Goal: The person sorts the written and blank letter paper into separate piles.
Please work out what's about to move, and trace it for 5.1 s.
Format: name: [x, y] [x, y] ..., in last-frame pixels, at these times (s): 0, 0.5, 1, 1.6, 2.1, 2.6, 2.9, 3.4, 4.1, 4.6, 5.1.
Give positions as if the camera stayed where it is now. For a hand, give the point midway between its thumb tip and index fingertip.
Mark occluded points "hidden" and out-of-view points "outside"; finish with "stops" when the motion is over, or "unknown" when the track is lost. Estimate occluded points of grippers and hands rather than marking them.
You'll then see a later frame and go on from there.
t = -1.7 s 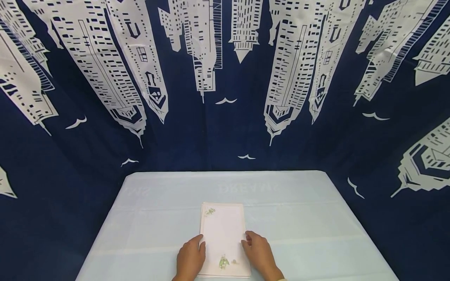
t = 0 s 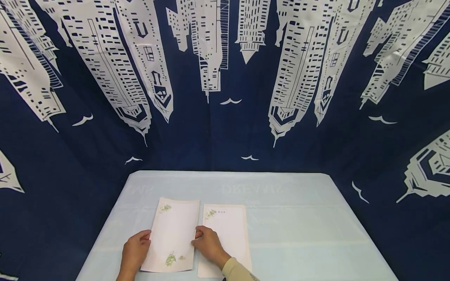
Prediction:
written floral letter paper: [226, 238] [226, 238] [226, 238] [226, 238] [224, 240] [225, 239] [228, 237] [252, 235] [276, 240] [280, 244] [280, 243]
left hand: [153, 237] [151, 242] [170, 238] [200, 237] [210, 241] [210, 240] [210, 235] [235, 234] [259, 241] [264, 244] [257, 236]
right hand: [199, 236] [197, 239] [212, 233] [252, 230] [249, 240] [250, 239] [254, 235] [280, 236] [309, 241] [312, 247] [304, 239]

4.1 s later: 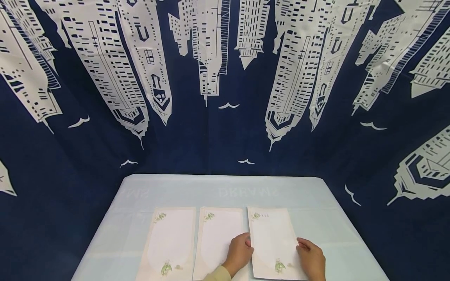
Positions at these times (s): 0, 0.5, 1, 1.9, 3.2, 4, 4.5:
written floral letter paper: [274, 243] [276, 246] [283, 245] stops
blank floral letter paper: [220, 242] [220, 242] [220, 242] [220, 242] [219, 238] [179, 235] [171, 239]
left hand: [256, 244] [261, 247] [255, 238] [205, 232] [200, 233] [157, 236] [148, 239]
right hand: [304, 244] [307, 249] [300, 241] [252, 240] [245, 236] [206, 230] [196, 234]

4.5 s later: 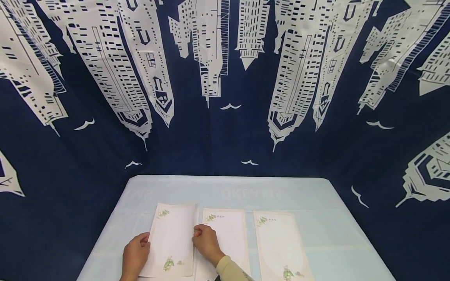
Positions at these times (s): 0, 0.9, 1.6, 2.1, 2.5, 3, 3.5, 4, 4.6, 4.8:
written floral letter paper: [226, 241] [226, 241] [226, 241] [226, 241] [226, 246] [227, 245] [241, 240] [276, 240] [281, 243] [281, 244]
left hand: [152, 239] [161, 240] [202, 236] [210, 238] [211, 239] [209, 238] [224, 234] [257, 235] [265, 239] [265, 239]
right hand: [199, 235] [210, 232] [240, 233] [251, 241] [250, 242] [252, 239] [269, 236] [304, 238] [310, 241] [311, 244]

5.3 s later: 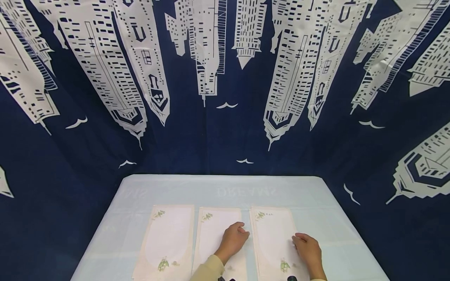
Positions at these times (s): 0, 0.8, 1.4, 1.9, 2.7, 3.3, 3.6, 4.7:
blank floral letter paper: [216, 240] [216, 240] [216, 240] [222, 241] [209, 234] [181, 233] [170, 236] [166, 240]
left hand: [251, 228] [202, 230] [205, 236] [206, 238] [188, 231] [159, 233] [147, 238] [166, 235]
right hand: [300, 236] [253, 237] [245, 240] [244, 241] [237, 229] [208, 227] [197, 230] [207, 236]

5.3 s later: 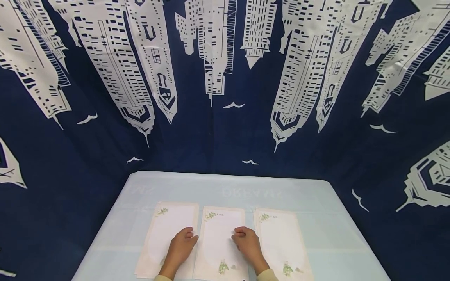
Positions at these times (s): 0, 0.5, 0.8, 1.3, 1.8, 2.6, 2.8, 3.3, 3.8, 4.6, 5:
written floral letter paper: [223, 242] [223, 242] [224, 244] [225, 243] [231, 242] [260, 238] [266, 238] [273, 242] [277, 247] stops
left hand: [200, 231] [209, 235] [212, 236] [207, 234] [211, 236] [243, 231] [249, 231] [257, 235] [260, 243] [223, 223] [204, 226]
right hand: [238, 234] [249, 240] [247, 241] [250, 238] [257, 236] [288, 236] [294, 236] [303, 241] [307, 247] [280, 236] [262, 234]

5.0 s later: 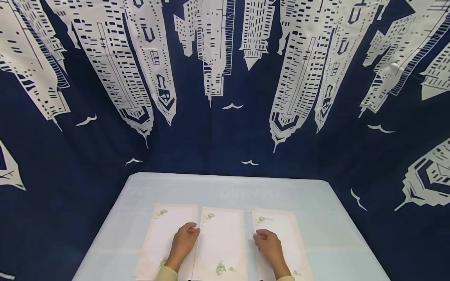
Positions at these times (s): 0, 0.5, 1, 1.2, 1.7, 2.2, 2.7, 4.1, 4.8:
blank floral letter paper: [221, 244] [221, 244] [220, 244] [221, 243] [222, 245] [222, 243] [224, 241] [170, 237] [168, 241]
left hand: [204, 226] [203, 232] [207, 235] [205, 234] [205, 237] [204, 236] [204, 235] [152, 228] [150, 233]
right hand: [261, 235] [248, 237] [247, 239] [249, 238] [248, 237] [249, 236] [254, 232] [197, 227] [196, 232]

